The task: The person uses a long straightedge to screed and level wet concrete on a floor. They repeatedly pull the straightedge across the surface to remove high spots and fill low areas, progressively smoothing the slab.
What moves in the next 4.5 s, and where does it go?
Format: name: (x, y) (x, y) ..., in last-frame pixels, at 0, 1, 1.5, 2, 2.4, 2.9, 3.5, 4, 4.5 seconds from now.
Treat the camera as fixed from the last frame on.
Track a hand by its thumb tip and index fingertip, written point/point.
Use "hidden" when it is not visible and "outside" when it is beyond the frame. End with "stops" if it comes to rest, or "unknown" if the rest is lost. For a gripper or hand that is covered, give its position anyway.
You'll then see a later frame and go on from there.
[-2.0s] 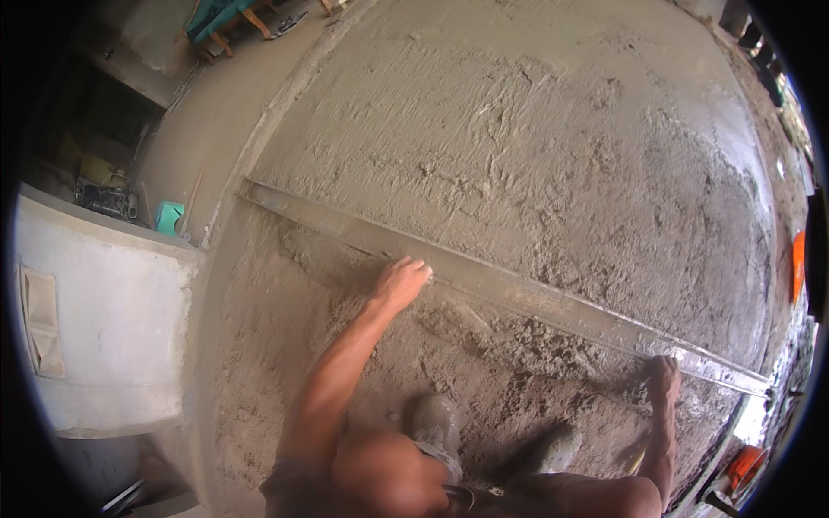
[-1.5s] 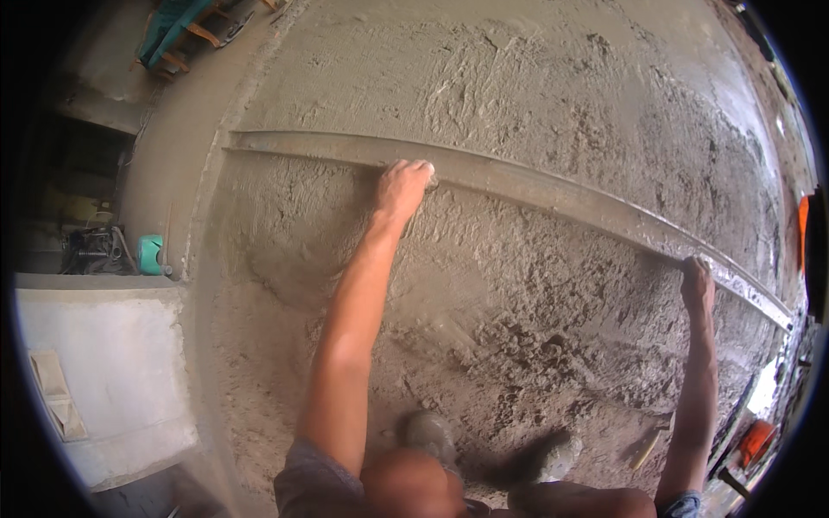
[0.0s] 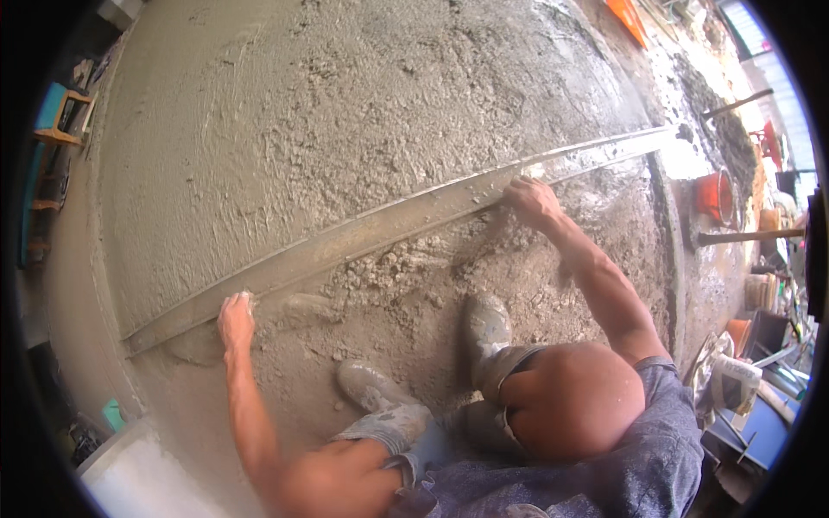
long metal screed straightedge: (382, 227) (400, 266) (391, 211) (366, 169) (340, 98) (334, 161) (376, 181) (387, 243) (356, 162)
left hand: (246, 295)/(244, 285) (270, 330)/(268, 320) (244, 294)/(245, 275) (216, 247)/(222, 239) (208, 177)/(209, 163) (222, 226)/(219, 214) (247, 251)/(238, 237) (258, 314)/(249, 298) (243, 241)/(223, 226)
right hand: (506, 201)/(509, 198) (534, 233)/(533, 230) (513, 194)/(506, 189) (488, 152)/(493, 152) (459, 78)/(466, 83) (466, 124)/(479, 124) (491, 154)/(503, 157) (505, 213)/(516, 213) (522, 143)/(525, 119)

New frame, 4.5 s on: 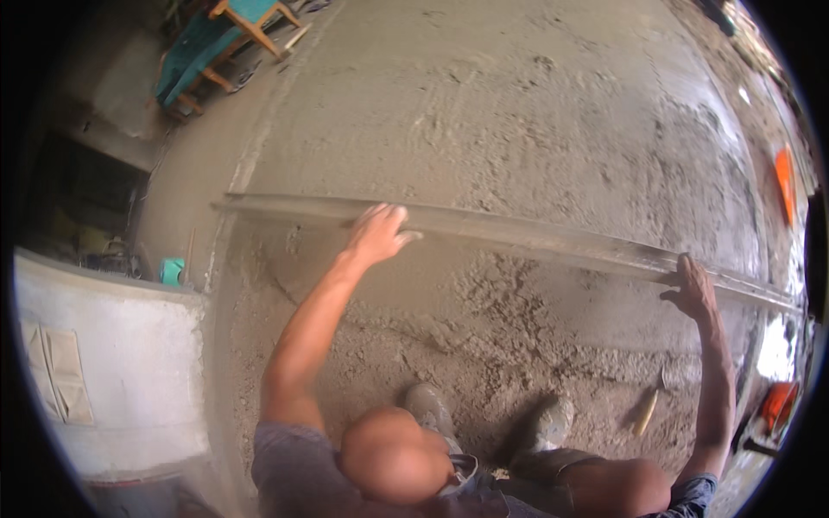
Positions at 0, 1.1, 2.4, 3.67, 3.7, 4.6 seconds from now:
long metal screed straightedge: (544, 240) (547, 241) (521, 302) (562, 401) (567, 405) outside
left hand: (416, 242)/(405, 219) (399, 223)/(405, 209) (373, 285)/(382, 273) (306, 327)/(331, 310) (288, 321)/(314, 302) (425, 5)/(436, 7)
right hand: (670, 291)/(682, 271) (643, 268)/(643, 265) (617, 325)/(621, 319) (759, 418)/(754, 406) (776, 413)/(771, 403) (699, 33)/(693, 35)

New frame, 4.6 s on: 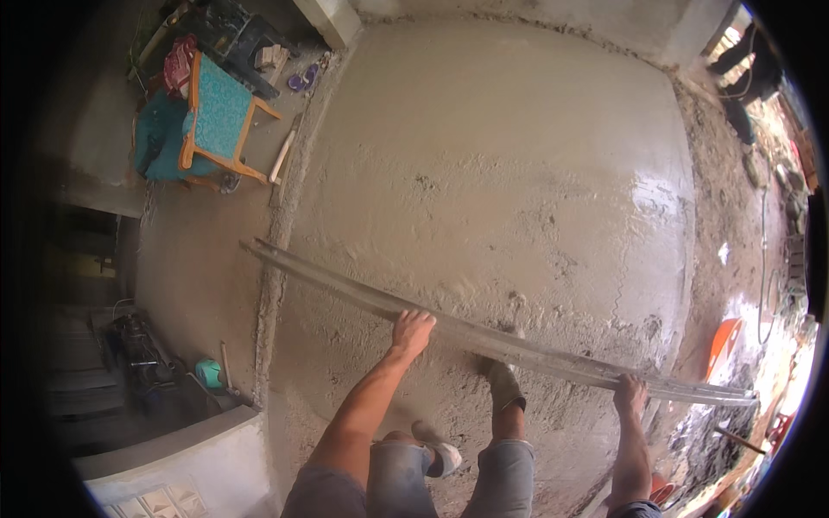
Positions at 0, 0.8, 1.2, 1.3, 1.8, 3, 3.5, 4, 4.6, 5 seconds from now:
long metal screed straightedge: (521, 352) (523, 183) (534, 196) (524, 197) (515, 217) (502, 286) (527, 312) (512, 320) (501, 312) (498, 316)
left hand: (422, 328)/(430, 320) (459, 176)/(462, 168) (456, 189)/(459, 180) (448, 193)/(452, 184) (443, 217)/(442, 207) (426, 281)/(431, 273) (421, 299)/(427, 290) (413, 306)/(421, 295) (420, 304)/(426, 294) (420, 308)/(426, 295)
right hand: (625, 383)/(621, 379) (605, 206)/(604, 204) (603, 214)/(601, 214) (595, 217)/(594, 215) (591, 234)/(589, 231) (580, 303)/(579, 301) (573, 324)/(575, 324) (569, 331)/(571, 327) (579, 327)/(579, 320) (576, 333)/(573, 328)

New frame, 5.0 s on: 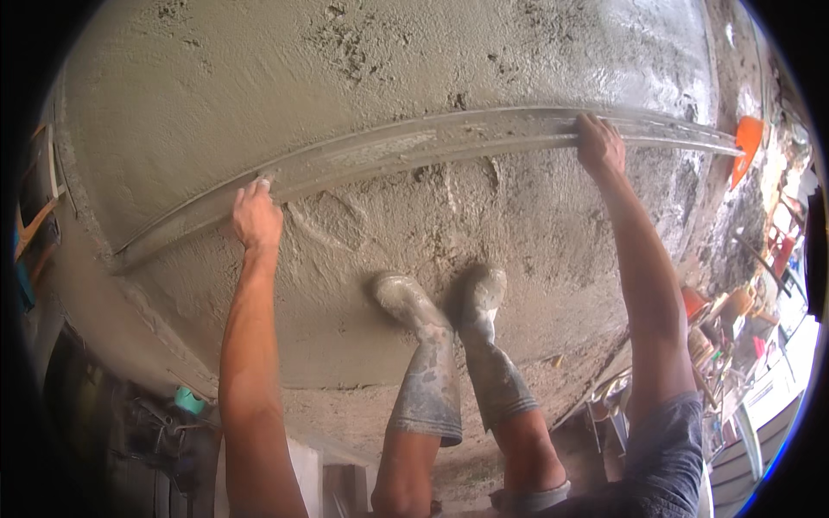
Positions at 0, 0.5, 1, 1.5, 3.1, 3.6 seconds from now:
long metal screed straightedge: (421, 141) (442, 186) (447, 225) (457, 245) (437, 268) (435, 277)
left hand: (268, 201)/(266, 173) (298, 235)/(295, 207) (297, 276)/(292, 252) (319, 296)/(311, 272) (333, 297)/(325, 288) (335, 295)/(332, 287)
right hand: (591, 133)/(583, 124) (591, 176)/(589, 166) (570, 209)/(568, 198) (572, 230)/(569, 220) (571, 254)/(566, 242) (562, 264)/(561, 260)

